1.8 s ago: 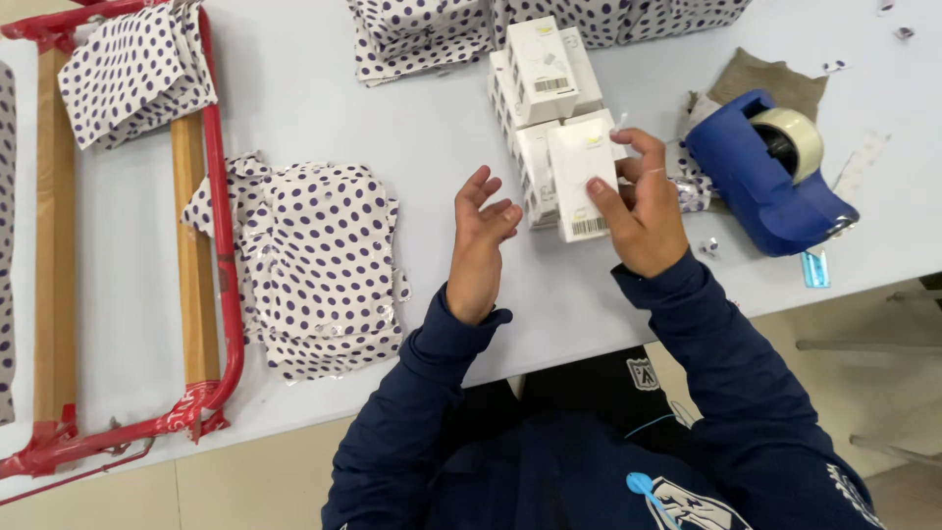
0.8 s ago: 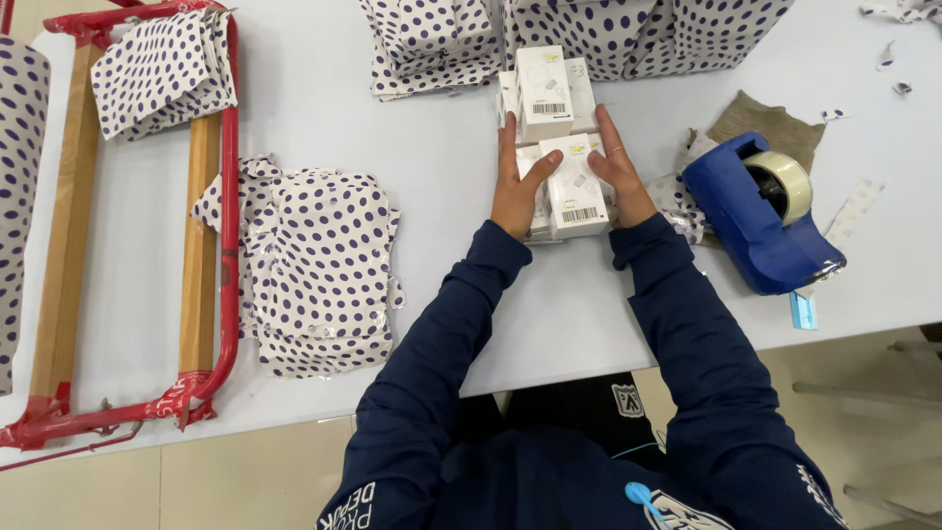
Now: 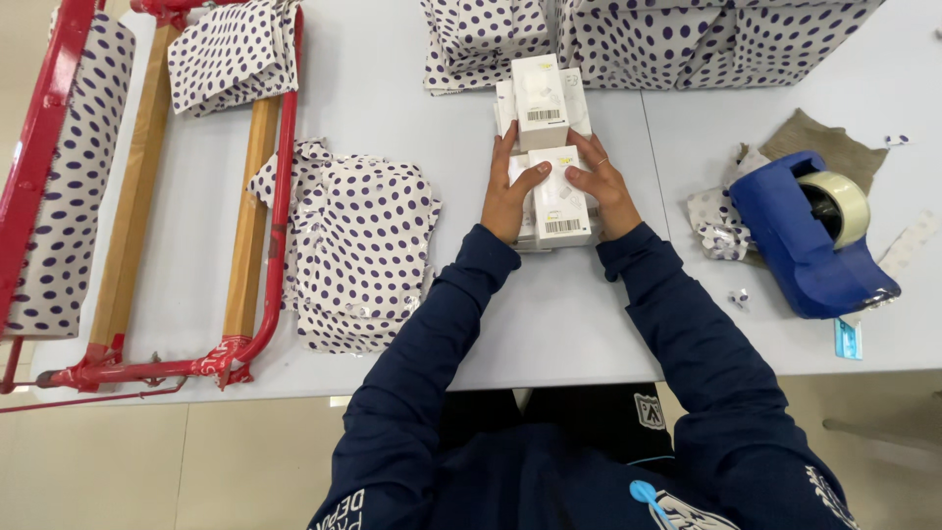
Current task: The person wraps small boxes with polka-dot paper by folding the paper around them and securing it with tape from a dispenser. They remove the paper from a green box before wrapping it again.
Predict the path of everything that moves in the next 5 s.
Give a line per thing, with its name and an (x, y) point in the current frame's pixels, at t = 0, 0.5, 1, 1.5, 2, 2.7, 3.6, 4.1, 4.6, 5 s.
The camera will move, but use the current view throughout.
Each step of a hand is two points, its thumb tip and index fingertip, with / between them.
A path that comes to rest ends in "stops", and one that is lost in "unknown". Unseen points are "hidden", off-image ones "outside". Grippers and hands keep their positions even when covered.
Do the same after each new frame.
small white box with barcode: (558, 193) (543, 194) (537, 192) (496, 125) (377, 56) (376, 50) (353, 41) stops
stack of white boxes: (545, 156) (532, 161) (531, 158) (487, 88) (374, 31) (377, 46) stops
left hand: (550, 156)/(513, 117) (502, 142)/(480, 110) (508, 137)/(492, 106) (458, 60)/(442, 22) (339, 1)/outside (342, 4)/outside (398, 184)/(394, 186) (598, 220)/(597, 213) (743, 244)/(738, 239) (716, 244)/(709, 228)
right hand: (561, 164)/(560, 121) (575, 139)/(582, 99) (550, 149)/(546, 110) (506, 69)/(506, 25) (375, 2)/outside (381, 7)/outside (395, 169)/(402, 170) (606, 217)/(606, 215) (799, 313)/(801, 312) (859, 336)/(860, 337)

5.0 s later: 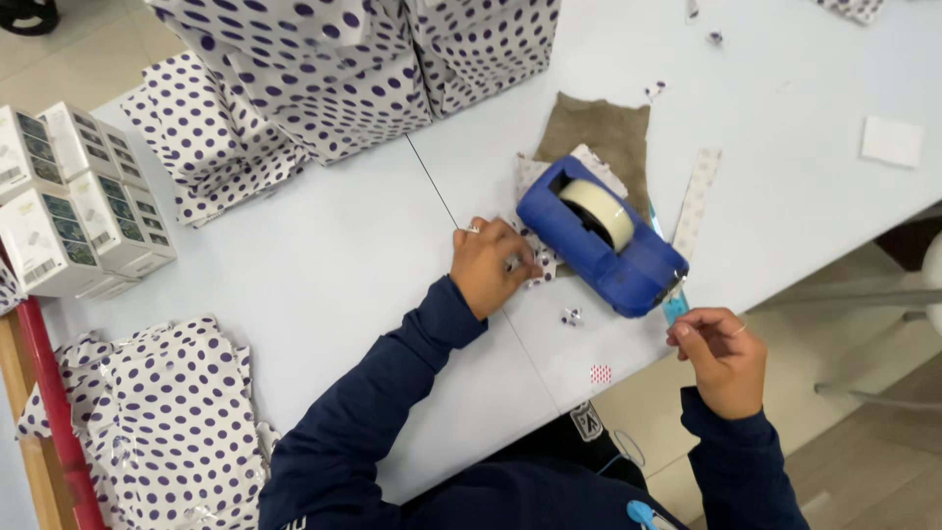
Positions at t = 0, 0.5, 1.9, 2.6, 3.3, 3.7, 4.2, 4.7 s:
used polka-dot paper sheet: (174, 427) (174, 427) (213, 407) (332, 363) (287, 440) (319, 379) stops
small torn polka-dot paper piece: (59, 390) (59, 390) (59, 390) (184, 315) (158, 359) (124, 396) (316, 332) hidden
left hand: (538, 274)/(525, 263) (495, 277)/(483, 276) (192, 453)/(128, 420) (176, 343)/(153, 334) (100, 421)/(75, 384) (90, 438)/(42, 410) (290, 384)/(212, 359) (292, 361)/(267, 329)
right hand: (679, 322)/(681, 321) (675, 280)/(673, 280) (237, 349)/(239, 291) (339, 319)/(321, 253) (276, 361)/(234, 290) (356, 339)/(336, 311) (346, 330)/(362, 244) (343, 326)/(314, 293)

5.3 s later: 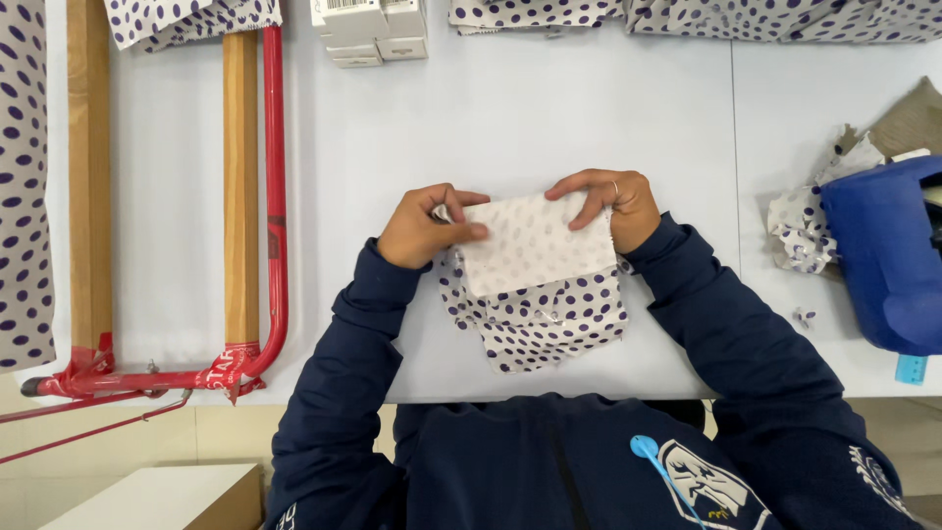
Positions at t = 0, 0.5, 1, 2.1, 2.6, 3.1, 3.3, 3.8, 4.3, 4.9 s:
used polka-dot paper sheet: (536, 277) (541, 278) (537, 285) (576, 244) (605, 216) (655, 252) (692, 262) (772, 269) (880, 280) outside
left hand: (479, 229)/(464, 226) (486, 243)/(498, 241) (494, 279)/(498, 220) (630, 215)/(575, 193) (580, 172)/(598, 181) (638, 173)/(688, 150) (600, 253)/(661, 215) (707, 284)/(722, 240) (756, 241)/(728, 265) (773, 302)/(768, 300)
right hand: (564, 223)/(573, 229) (560, 230)/(561, 221) (571, 267)/(558, 238) (502, 191)/(563, 190) (591, 147)/(664, 116) (667, 178)/(713, 157) (678, 216)/(715, 209) (814, 265)/(823, 287) (846, 276)/(901, 236) outside

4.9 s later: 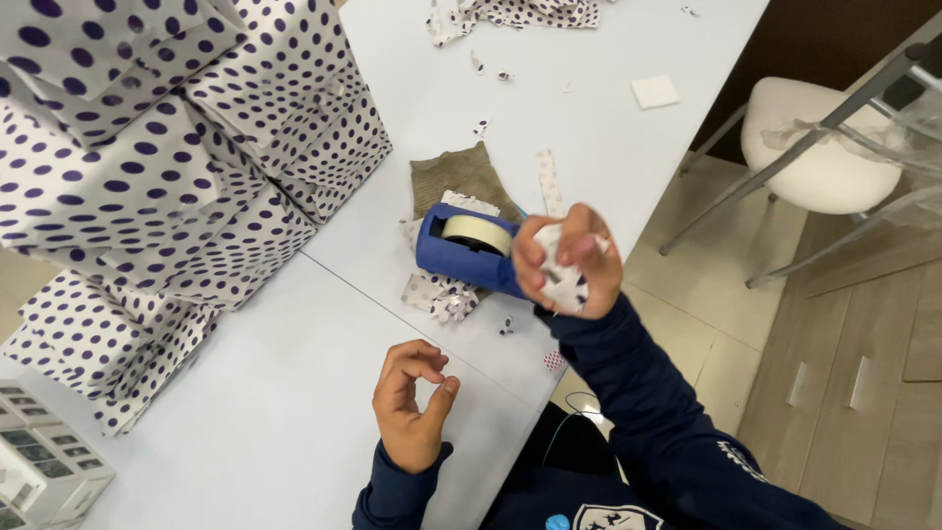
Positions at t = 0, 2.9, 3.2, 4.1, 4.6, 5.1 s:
small box wrapped in polka-dot paper: (71, 339) (51, 381) outside outside outside outside
left hand: (449, 376)/(440, 383) (150, 348)/(33, 392) (276, 506)/(186, 476) outside outside outside
right hand: (556, 249)/(568, 259) (512, 221)/(483, 212) (365, 410)/(350, 400) outside outside outside

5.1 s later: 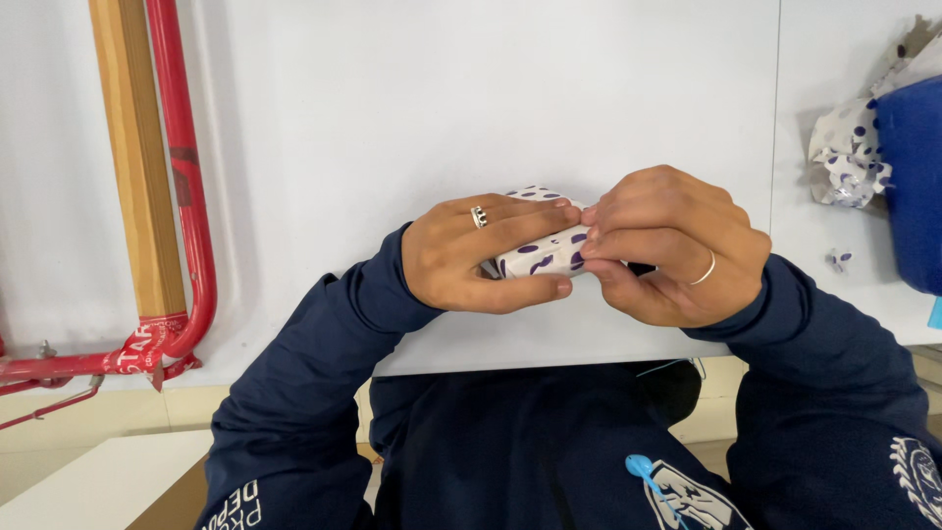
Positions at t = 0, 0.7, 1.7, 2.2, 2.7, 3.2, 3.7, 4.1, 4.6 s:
small box wrapped in polka-dot paper: (542, 238) (530, 214) (526, 206) (530, 199) (532, 198) (542, 220) (563, 227) (573, 215) (590, 223)
left hand: (570, 275)/(567, 272) (560, 275)/(557, 280) (571, 272)/(573, 265) (566, 268)/(572, 267) (564, 268)/(572, 269) (569, 274)/(577, 276) (591, 291)/(614, 290) (590, 330)/(613, 281) (573, 274)/(579, 165)
right hand: (589, 255)/(595, 246) (596, 239)/(597, 241) (582, 262)/(581, 249) (585, 245)/(589, 244) (593, 244)/(597, 241) (623, 239)/(611, 243) (933, 175)/(932, 177) (837, 191)/(838, 177) (711, 208)/(712, 189)

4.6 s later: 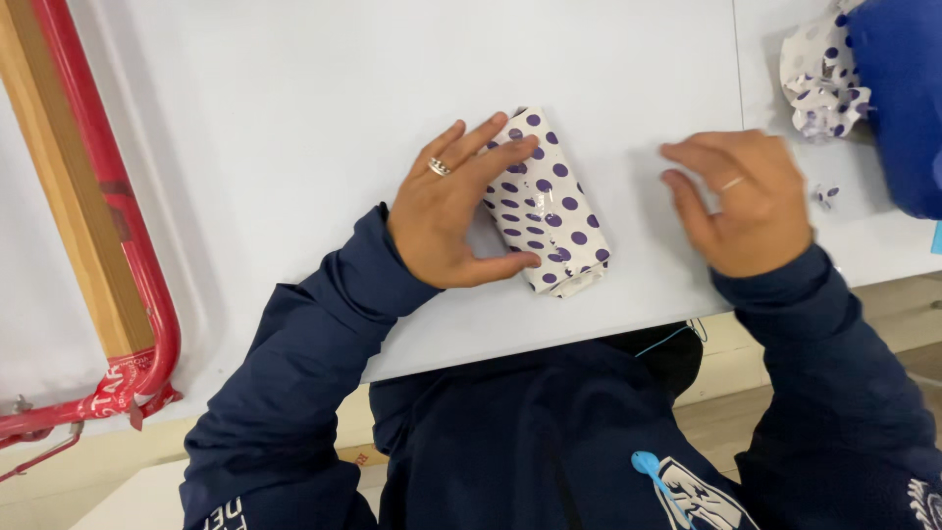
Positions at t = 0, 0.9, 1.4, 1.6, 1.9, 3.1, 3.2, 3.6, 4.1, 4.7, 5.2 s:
small box wrapped in polka-dot paper: (545, 203) (522, 223) (530, 225) (532, 224) (535, 226) (530, 220) (524, 220) (521, 238) (533, 216) (549, 208) (545, 203)
left hand: (537, 258)/(522, 145) (570, 269)/(544, 162) (566, 263)/(544, 165) (568, 262)/(546, 164) (567, 264)/(545, 165) (475, 261)/(478, 149) (482, 267)/(465, 152) (507, 301)/(454, 177) (503, 270)/(497, 233) (479, 233)/(491, 248) (469, 255)/(467, 267)
right hand: (672, 167)/(669, 148) (559, 212)/(553, 222) (564, 231)/(557, 238) (568, 238)/(564, 242) (571, 244)/(565, 248) (855, 96)/(821, 68) (874, 73)/(838, 62) (668, 139)/(656, 135) (567, 245)/(532, 192) (582, 237)/(531, 201) (586, 226)/(535, 193)

